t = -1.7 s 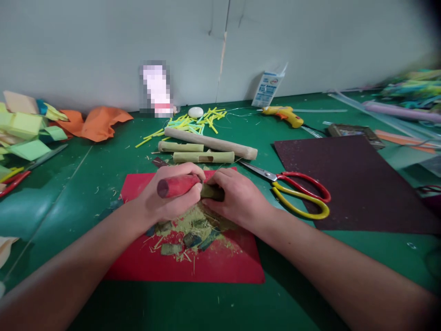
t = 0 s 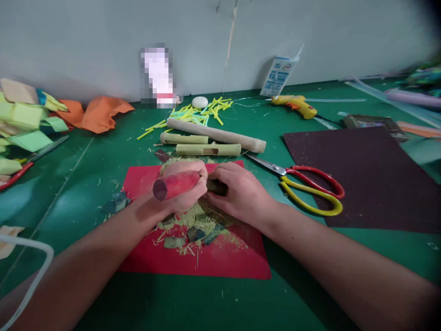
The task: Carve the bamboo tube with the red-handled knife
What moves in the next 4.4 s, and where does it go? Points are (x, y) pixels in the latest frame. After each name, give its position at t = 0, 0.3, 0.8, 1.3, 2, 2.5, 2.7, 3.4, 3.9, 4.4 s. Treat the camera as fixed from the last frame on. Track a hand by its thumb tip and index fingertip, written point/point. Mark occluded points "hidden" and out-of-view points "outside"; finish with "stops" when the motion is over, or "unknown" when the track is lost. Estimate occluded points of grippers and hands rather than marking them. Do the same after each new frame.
red-handled carving knife: (183, 183) (176, 180) (179, 167) (179, 165) (182, 165) (162, 157) (166, 161) (176, 164) (175, 166) (177, 168)
green bamboo tube: (209, 186) (206, 185) (205, 184) (203, 183) (203, 184) (198, 181) (199, 183) (203, 184) stops
left hand: (204, 179)/(199, 186) (201, 183)/(193, 192) (204, 172)/(200, 180) (206, 170)/(201, 179) (205, 168)/(200, 177) (198, 155)/(192, 175) (200, 160)/(195, 179) (206, 167)/(199, 181) stops

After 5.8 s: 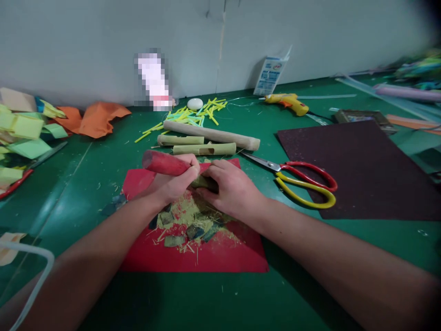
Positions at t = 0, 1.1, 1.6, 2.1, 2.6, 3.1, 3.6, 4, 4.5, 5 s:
red-handled carving knife: (172, 166) (171, 166) (173, 172) (173, 165) (171, 171) (175, 170) (168, 172) (181, 171) (175, 166) (177, 170)

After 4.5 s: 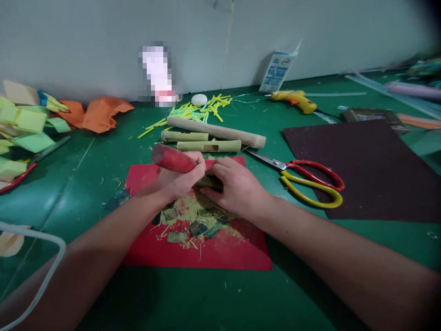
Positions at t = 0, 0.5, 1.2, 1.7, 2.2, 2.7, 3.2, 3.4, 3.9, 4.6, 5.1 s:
left hand: (205, 165)/(198, 175) (206, 165)/(200, 176) (203, 164)/(199, 174) (202, 168)/(193, 178) (207, 163)/(200, 174) (202, 172)/(193, 181) (205, 162)/(199, 172) (205, 162)/(199, 172) (200, 168)/(192, 177) (205, 179)/(194, 186) (205, 165)/(199, 175)

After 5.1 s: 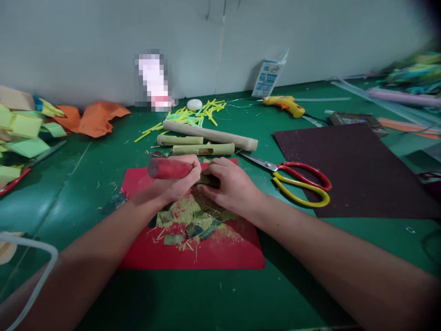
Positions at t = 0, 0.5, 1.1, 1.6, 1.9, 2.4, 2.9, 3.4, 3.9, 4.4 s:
red-handled carving knife: (175, 169) (175, 168) (174, 165) (169, 166) (167, 164) (161, 157) (139, 148) (117, 154) (110, 143) (116, 144)
green bamboo tube: (202, 180) (202, 180) (200, 180) (198, 180) (196, 179) (197, 176) (193, 172) (193, 169) (193, 171) (193, 173)
left hand: (200, 168)/(194, 178) (203, 165)/(194, 177) (200, 165)/(192, 177) (194, 168)/(185, 179) (194, 164)/(188, 176) (192, 162)/(181, 177) (185, 142)/(185, 164) (147, 125)/(168, 149) (141, 114)/(161, 143) (146, 119)/(164, 144)
right hand: (201, 186)/(208, 185) (202, 185)/(206, 183) (200, 186)/(205, 185) (199, 186)/(204, 186) (199, 185)/(205, 185) (202, 181)/(203, 177) (211, 172)/(203, 160) (212, 174)/(206, 160) (215, 175)/(205, 163) (215, 177)/(205, 166)

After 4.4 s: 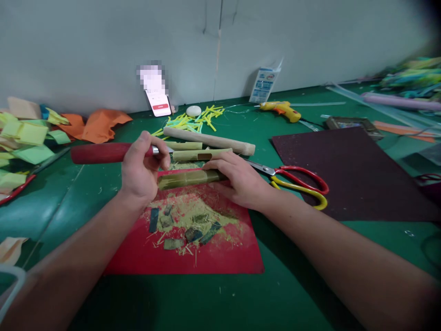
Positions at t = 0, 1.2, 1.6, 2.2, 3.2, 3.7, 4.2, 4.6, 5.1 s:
red-handled carving knife: (118, 153) (123, 155) (125, 150) (161, 161) (173, 171) (177, 175) (177, 177) (176, 177) (175, 180)
green bamboo tube: (192, 178) (192, 184) (192, 185) (194, 186) (194, 193) (195, 193) (201, 191) stops
left hand: (147, 129)/(164, 152) (142, 126)/(166, 155) (156, 130)/(171, 155) (190, 163)/(188, 168) (202, 179)/(198, 175) (204, 187)/(202, 182) (204, 190)/(203, 184) (202, 189)/(203, 184) (199, 189)/(203, 188)
right hand: (213, 181)/(204, 171) (209, 187)/(198, 178) (209, 186)/(199, 178) (207, 189)/(208, 182) (209, 195)/(205, 184) (209, 193)/(205, 183) (208, 193)/(204, 183) (208, 193)/(204, 184) (208, 193)/(208, 187)

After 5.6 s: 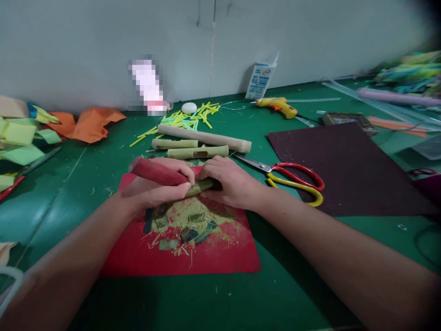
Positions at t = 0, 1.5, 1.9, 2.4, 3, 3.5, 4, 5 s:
red-handled carving knife: (165, 176) (164, 168) (155, 162) (155, 163) (161, 168) (162, 167) (163, 172) (164, 171)
left hand: (188, 187)/(191, 187) (194, 164)/(190, 171) (183, 161)/(179, 171) (183, 161)/(178, 176) (188, 164)/(183, 176) (189, 164)/(183, 175) (191, 165)/(185, 178) (187, 167)/(182, 180)
right hand: (204, 191)/(203, 185) (200, 189)/(197, 179) (203, 191)/(203, 184) (198, 194)/(204, 188) (198, 194)/(205, 190) (194, 198)/(199, 187) (195, 194)/(199, 187) (190, 194)/(197, 186)

